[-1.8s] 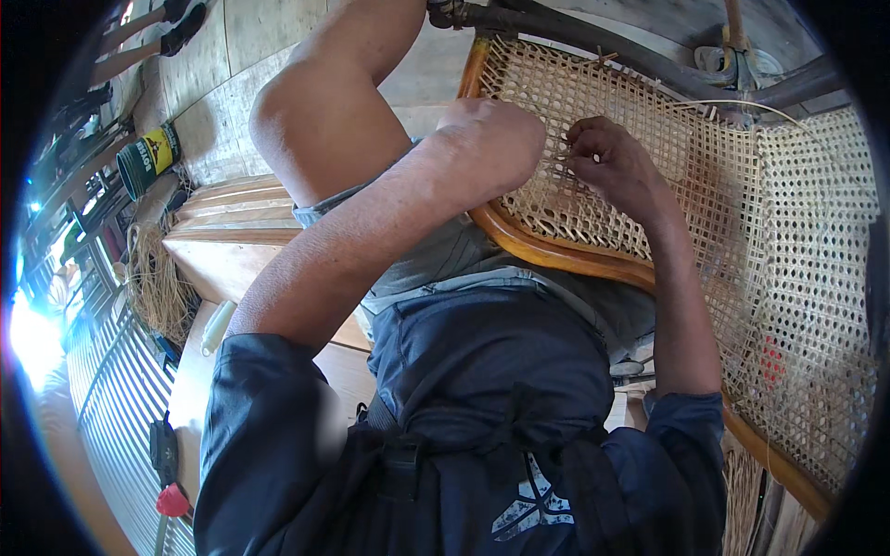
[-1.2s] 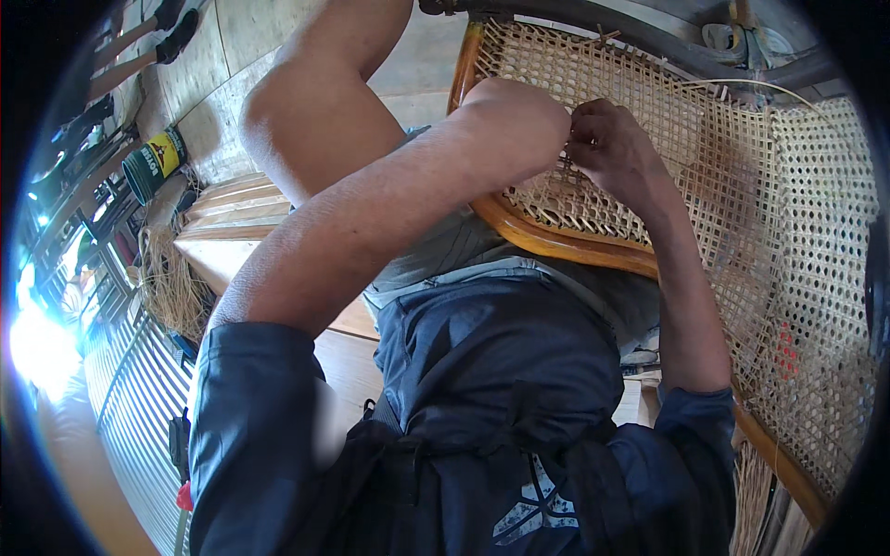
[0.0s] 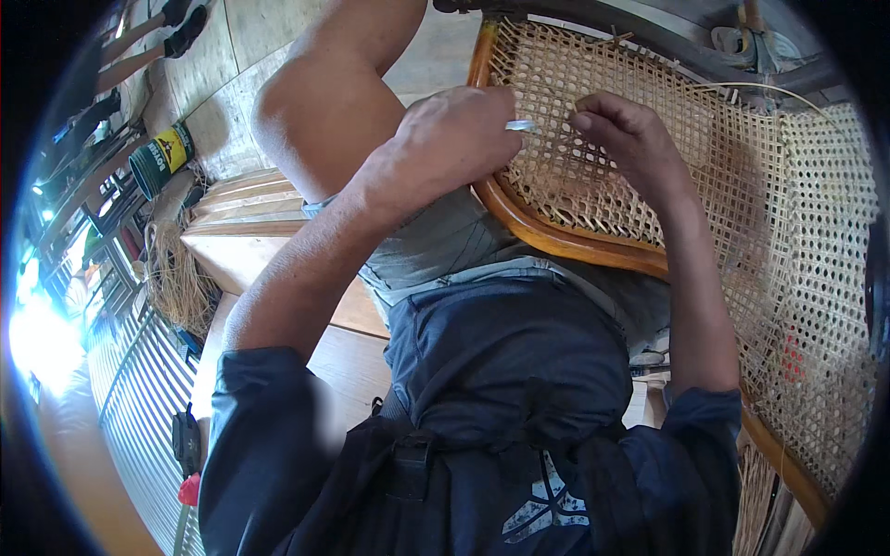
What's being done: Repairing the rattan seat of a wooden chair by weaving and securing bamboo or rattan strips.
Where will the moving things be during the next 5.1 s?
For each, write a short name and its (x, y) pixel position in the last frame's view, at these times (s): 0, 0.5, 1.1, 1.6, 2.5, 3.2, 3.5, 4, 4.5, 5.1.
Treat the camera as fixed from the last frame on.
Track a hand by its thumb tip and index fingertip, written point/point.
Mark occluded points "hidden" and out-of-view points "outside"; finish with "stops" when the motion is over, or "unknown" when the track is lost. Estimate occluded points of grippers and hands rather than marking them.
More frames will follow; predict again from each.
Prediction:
small metal knife with dark handle: (517, 126) (492, 133) (520, 144) (538, 152) (533, 142) (546, 147) (527, 143) (505, 159) hidden hidden
thin rattan weaving strip: (549, 125) (508, 139) (559, 145) (548, 153) (546, 152) (574, 168) (555, 166) (522, 162) (522, 156) (547, 148)
left hand: (511, 133)/(492, 124) (467, 125)/(468, 136) (517, 144)/(518, 144) (519, 151)/(508, 142) (534, 155)/(503, 138) (552, 162)/(534, 173) (541, 158)/(524, 172) (513, 169)/(498, 162) (490, 147)/(482, 139) (501, 147)/(503, 143)
right hand: (569, 122)/(567, 127) (530, 152)/(525, 141) (559, 155)/(563, 148) (569, 157)/(568, 143) (558, 147)/(556, 135) (648, 165)/(649, 158) (631, 158)/(633, 145) (524, 154)/(513, 142) (533, 155)/(535, 147) (552, 156)/(559, 150)

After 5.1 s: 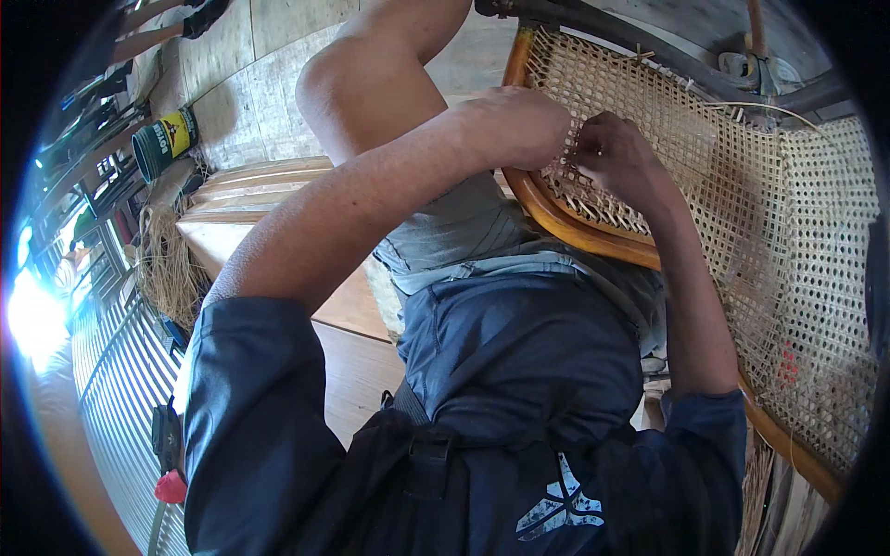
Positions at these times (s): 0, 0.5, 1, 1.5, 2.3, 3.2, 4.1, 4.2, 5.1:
thin rattan weaving strip: (572, 150) (566, 153) (555, 150) (564, 155) (547, 168) stops
left hand: (531, 144)/(530, 142) (537, 160)/(518, 162) (537, 158)/(504, 149) (546, 159)/(511, 147) (534, 156)/(519, 154) (507, 152)/(503, 151) (518, 159)/(500, 154) stops
right hand: (575, 158)/(580, 154) (576, 161)/(577, 152) (565, 151)/(566, 142) (600, 146)/(598, 136) (550, 158)/(546, 155) (565, 173)/(563, 164) stops

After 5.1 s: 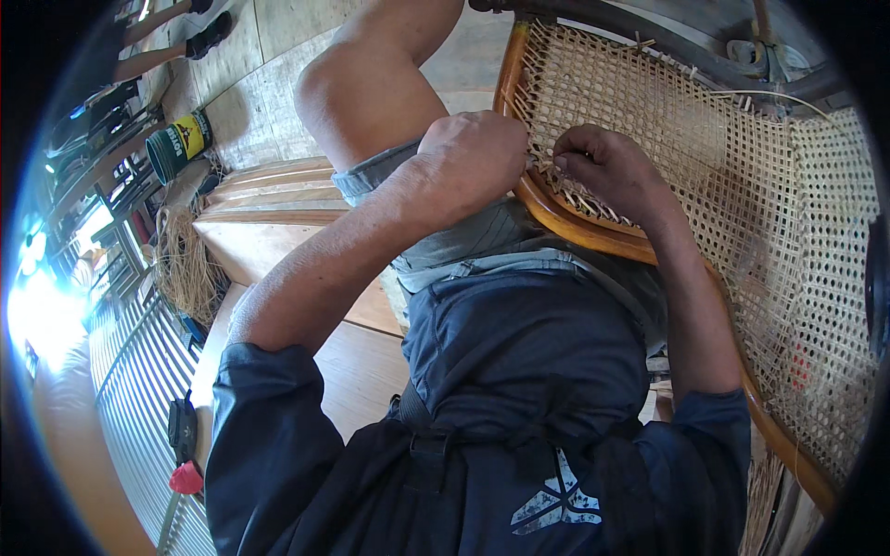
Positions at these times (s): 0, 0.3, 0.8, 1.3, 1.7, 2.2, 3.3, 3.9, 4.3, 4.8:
thin rattan weaving strip: (544, 165) (546, 164) (550, 167) (552, 170) (553, 173) (554, 177) (552, 166) (551, 156) (548, 166) (564, 169)
left hand: (518, 157)/(498, 151) (522, 151)/(503, 145) (522, 167)/(508, 158) (521, 165)/(520, 162) (524, 162)/(524, 163) (517, 162)/(522, 157) (524, 161)/(514, 159) (519, 165)/(508, 167) (531, 159)/(504, 167) (528, 151)/(512, 164)
right hand: (562, 161)/(559, 155) (560, 161)/(559, 156) (565, 158)/(568, 156) (568, 159)/(576, 156) (570, 156)/(574, 152) (573, 166)/(573, 160) (567, 173)/(567, 166) (565, 163)/(560, 155) (570, 169)/(557, 152) (587, 177)/(576, 152)

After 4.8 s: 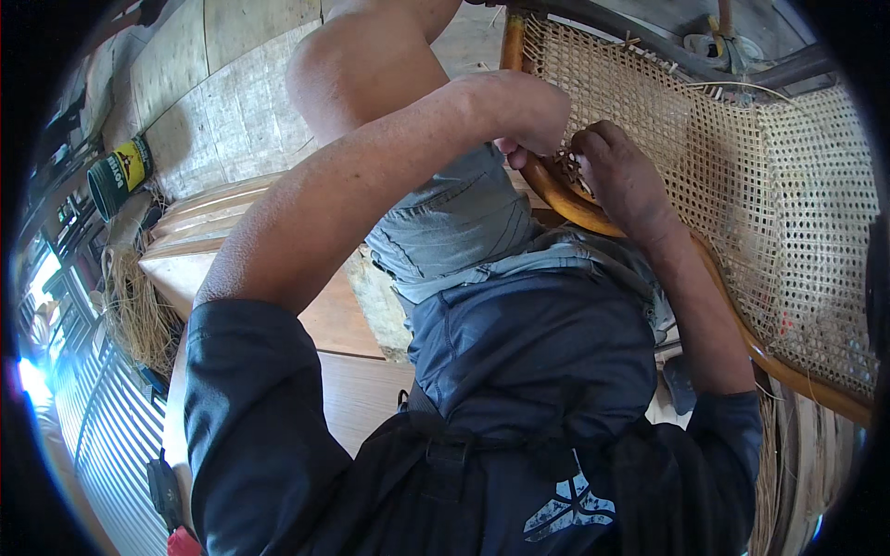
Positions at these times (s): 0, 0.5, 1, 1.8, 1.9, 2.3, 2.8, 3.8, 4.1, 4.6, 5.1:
small metal knife with dark handle: (501, 150) (503, 147) (505, 144) hidden hidden hidden (535, 144) (529, 157) (484, 183) (542, 142) (534, 152)
thin rattan weaving strip: (569, 158) (569, 155) (561, 152) (555, 150) (553, 150) (534, 151) (550, 156) (557, 150) (534, 161) (555, 154) (551, 155)
left hand: (535, 142)/(519, 156) (532, 138)/(515, 151) (530, 148)/(514, 162) (546, 149)/(507, 155) (539, 149)/(502, 155) (510, 156)/(476, 145) (537, 160)/(511, 153) (531, 165)/(508, 174) (503, 195)/(481, 200) (537, 155)/(532, 142) (530, 161)/(522, 151)
right hand: (587, 166)/(576, 142) (589, 170)/(581, 151) (578, 165)/(570, 145) (563, 152)/(558, 144) (561, 151)/(557, 143) (559, 135)/(559, 125) (558, 145)/(557, 132) (630, 173)/(634, 161) (635, 171)/(639, 159) (658, 194)/(661, 186) (654, 190)/(659, 180)

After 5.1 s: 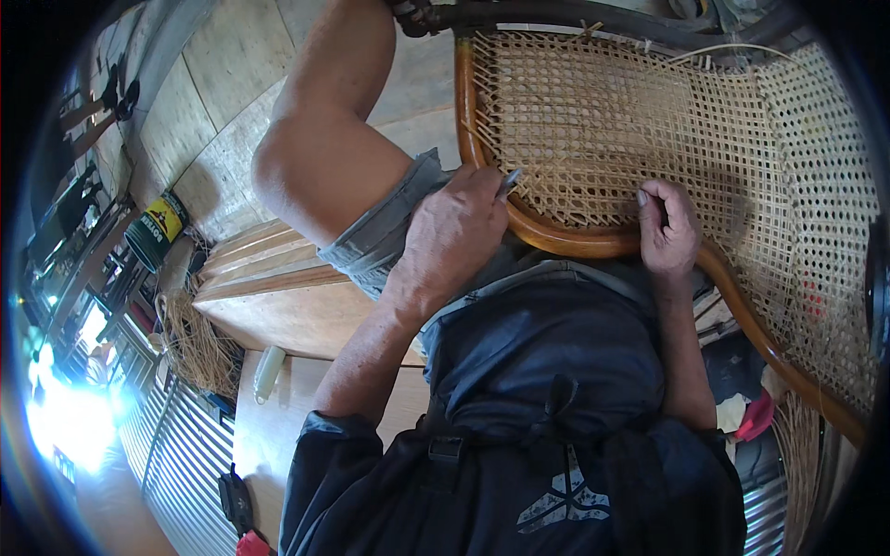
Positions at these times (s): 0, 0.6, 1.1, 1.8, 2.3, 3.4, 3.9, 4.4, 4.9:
small metal knife with dark handle: (506, 185) (467, 179) (484, 175) (496, 181) (507, 182) (459, 175) (509, 179) (562, 215) (555, 225)
large black-handled scissors: hidden (673, 360) (673, 360) (698, 356) (620, 282) (630, 277) (717, 346) (717, 346) hidden
thin rattan weaving strip: (523, 185) (487, 181) (496, 184) (509, 188) (516, 192) (483, 181) (500, 184) (516, 187) (530, 190)
left hand: (502, 197)/(495, 186) (484, 192)/(473, 180) (493, 182)/(486, 173) (498, 196)/(491, 177) (503, 202)/(495, 191) (485, 189)/(478, 182) (522, 191)/(534, 184) (569, 213)/(565, 198) (518, 171)/(525, 164)
right hand: (645, 196)/(648, 184) (707, 316)/(711, 311) (634, 335)/(636, 331) (685, 360)/(685, 347) (569, 244)/(597, 281) (605, 276)/(627, 273) (679, 326)/(677, 310) (581, 244)/(569, 221) (555, 213)/(555, 243)

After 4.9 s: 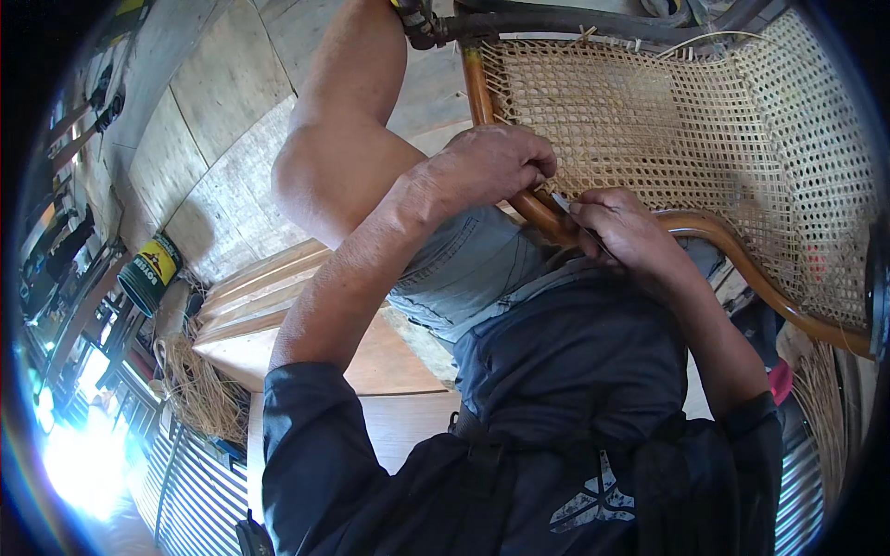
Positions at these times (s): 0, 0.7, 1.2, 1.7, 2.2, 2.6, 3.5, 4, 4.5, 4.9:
small metal knife with dark handle: (578, 220) (574, 214) (571, 209) (576, 205) (619, 205) (638, 216) (639, 216) (640, 216) (587, 152) (554, 158)
left hand: (535, 173)/(540, 166) (531, 179)/(538, 172) (530, 178)/(540, 171) (531, 176)/(542, 167) (529, 179)/(537, 170) (526, 181)/(534, 173) (522, 196)/(529, 182) (524, 198)/(527, 188) (515, 265)/(528, 243) (528, 263)/(533, 238)
right hand: (577, 208)/(581, 237) (571, 200)/(571, 222) (571, 200)/(570, 220) (568, 191)/(568, 209) (609, 191)/(608, 212) (635, 198)/(625, 215) unknown

